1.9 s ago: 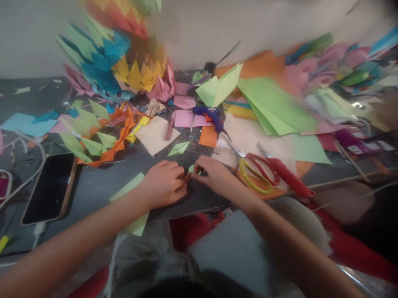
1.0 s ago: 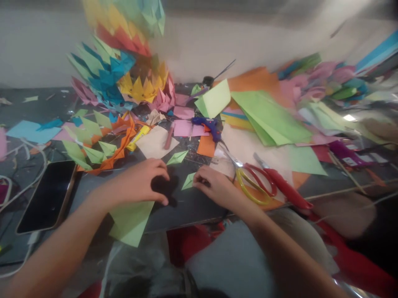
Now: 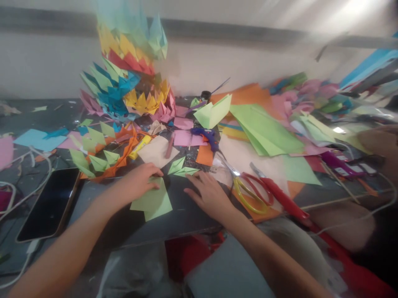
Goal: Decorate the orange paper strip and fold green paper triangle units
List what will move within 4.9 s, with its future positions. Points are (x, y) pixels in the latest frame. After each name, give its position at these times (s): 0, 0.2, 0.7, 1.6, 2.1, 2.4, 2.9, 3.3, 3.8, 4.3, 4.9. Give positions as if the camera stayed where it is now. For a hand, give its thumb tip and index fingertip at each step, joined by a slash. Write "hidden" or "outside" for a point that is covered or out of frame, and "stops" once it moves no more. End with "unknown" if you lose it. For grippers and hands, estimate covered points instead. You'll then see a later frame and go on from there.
light green origami paper: (157, 201) (158, 201) (178, 195) (192, 192) (191, 194) (192, 194) (192, 193) (192, 194) (197, 195) (196, 192) (187, 193)
left hand: (159, 183)/(162, 178) (158, 180)/(165, 176) (179, 179)/(176, 173) (175, 187)/(176, 188) (174, 188)/(182, 189) (177, 191)/(184, 192) (180, 194)/(183, 191) (175, 194)/(180, 195) (180, 204)/(192, 197) (181, 206)/(193, 192) (174, 196)/(177, 193)
right hand: (185, 190)/(184, 176) (186, 189)/(184, 176) (184, 201)/(192, 204) (198, 186)/(197, 187) (208, 190)/(197, 191) (208, 194)/(198, 193) (208, 197)/(198, 194) (207, 195)/(197, 194) (204, 195)/(195, 192) (197, 193)/(194, 190) (197, 192)/(195, 191)

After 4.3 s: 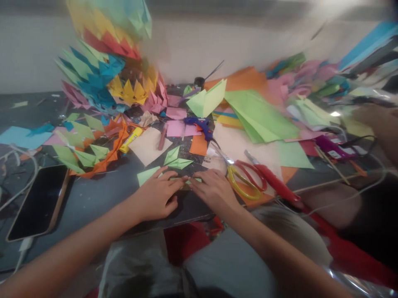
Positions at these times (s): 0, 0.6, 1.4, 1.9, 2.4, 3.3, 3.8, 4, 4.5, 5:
light green origami paper: (190, 182) (180, 184) (186, 184) (188, 187) (187, 192) (184, 192) stops
left hand: (175, 196)/(187, 182) (168, 187)/(171, 184) (176, 192)/(176, 179) (176, 184)/(177, 185) (177, 176)/(172, 187) (175, 182)/(173, 183) (177, 187)/(180, 185) (177, 187)/(180, 185) (176, 189)/(179, 187) (177, 191)/(179, 187)
right hand: (191, 183)/(188, 180) (191, 182)/(190, 181) (198, 178)/(202, 184) (184, 190)/(188, 188) (191, 179)/(196, 187) (193, 181)/(189, 185) (193, 185)/(186, 184) stops

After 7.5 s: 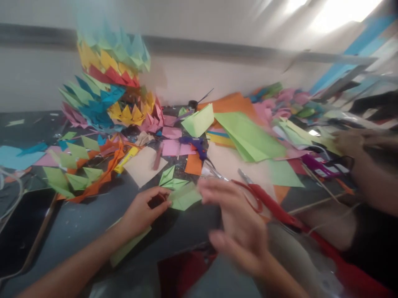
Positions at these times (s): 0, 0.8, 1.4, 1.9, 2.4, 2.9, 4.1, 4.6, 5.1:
light green origami paper: (185, 197) (176, 208) (176, 211) (176, 213) (177, 213) (179, 214) (178, 211) (172, 211) (175, 212)
left hand: (170, 201)/(171, 197) (164, 201)/(160, 205) (169, 206)/(170, 204) (169, 207)/(169, 206) (167, 209)/(169, 208) (171, 211)/(176, 200) (169, 204)/(175, 198) (166, 199)/(167, 200) (165, 202)/(168, 203)

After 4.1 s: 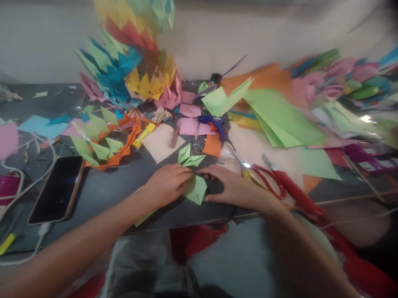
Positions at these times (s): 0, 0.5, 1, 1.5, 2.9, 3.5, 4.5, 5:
left hand: (187, 182)/(193, 177) (184, 177)/(186, 178) (183, 180)/(186, 181) (179, 178)/(182, 180) (177, 193)/(184, 185) (188, 194)/(185, 192) (188, 193)/(189, 192) (186, 199)/(184, 197)
right hand: (203, 194)/(195, 173) (200, 185)/(199, 182) (197, 183)/(190, 181) (195, 188)/(187, 184) (207, 191)/(204, 190) (207, 193)/(197, 189) (200, 186)/(199, 190) (200, 188)/(199, 190)

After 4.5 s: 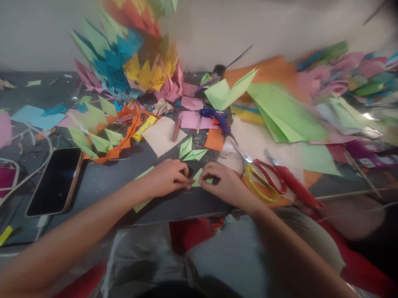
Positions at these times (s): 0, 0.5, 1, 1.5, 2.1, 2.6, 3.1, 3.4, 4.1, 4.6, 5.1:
light green origami paper: (198, 178) (197, 179) (199, 179) (199, 179) (200, 177) (202, 179) (202, 178) (200, 185) stops
left hand: (190, 187)/(190, 187) (188, 193)/(186, 191) (188, 191)/(193, 186) (187, 199)/(190, 193) (191, 201)/(193, 193) (192, 192)/(189, 192) (189, 192)/(188, 195) (193, 190)/(198, 185) (188, 179)/(189, 179) (185, 180)/(188, 180) (188, 186)/(184, 183)
right hand: (202, 180)/(201, 184) (202, 182)/(201, 184) (202, 181)/(201, 183) (201, 182)/(202, 184) (201, 181)/(204, 185) (202, 183)/(202, 173) (210, 180)/(210, 174) (209, 178)/(199, 178) (199, 180)/(194, 177) (202, 182)/(194, 185) (202, 181)/(195, 184)

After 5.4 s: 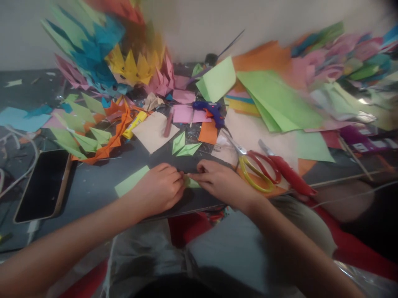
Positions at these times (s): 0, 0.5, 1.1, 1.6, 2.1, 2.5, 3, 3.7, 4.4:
light green origami paper: (192, 182) (195, 173) (192, 171) (191, 171) (191, 173) (190, 170) (185, 156) stops
light green origami paper: (131, 182) (131, 182) (131, 182) (131, 182) (131, 182) (131, 182) (139, 177) (181, 178) (186, 180)
left hand: (184, 188)/(184, 181) (183, 180)/(184, 174) (185, 183)/(187, 179) (184, 182)/(186, 181) (184, 189)/(179, 189) (170, 191)/(178, 170) (158, 166)/(161, 161) (172, 167)/(173, 170) (167, 173)/(176, 179)
right hand: (196, 178)/(189, 177) (201, 186)/(198, 184) (196, 179)/(192, 182) (192, 175)/(197, 180) (190, 172)/(198, 173) (195, 171)/(202, 173) (187, 159)/(198, 171) (192, 173)/(188, 171) (205, 182)/(192, 179)

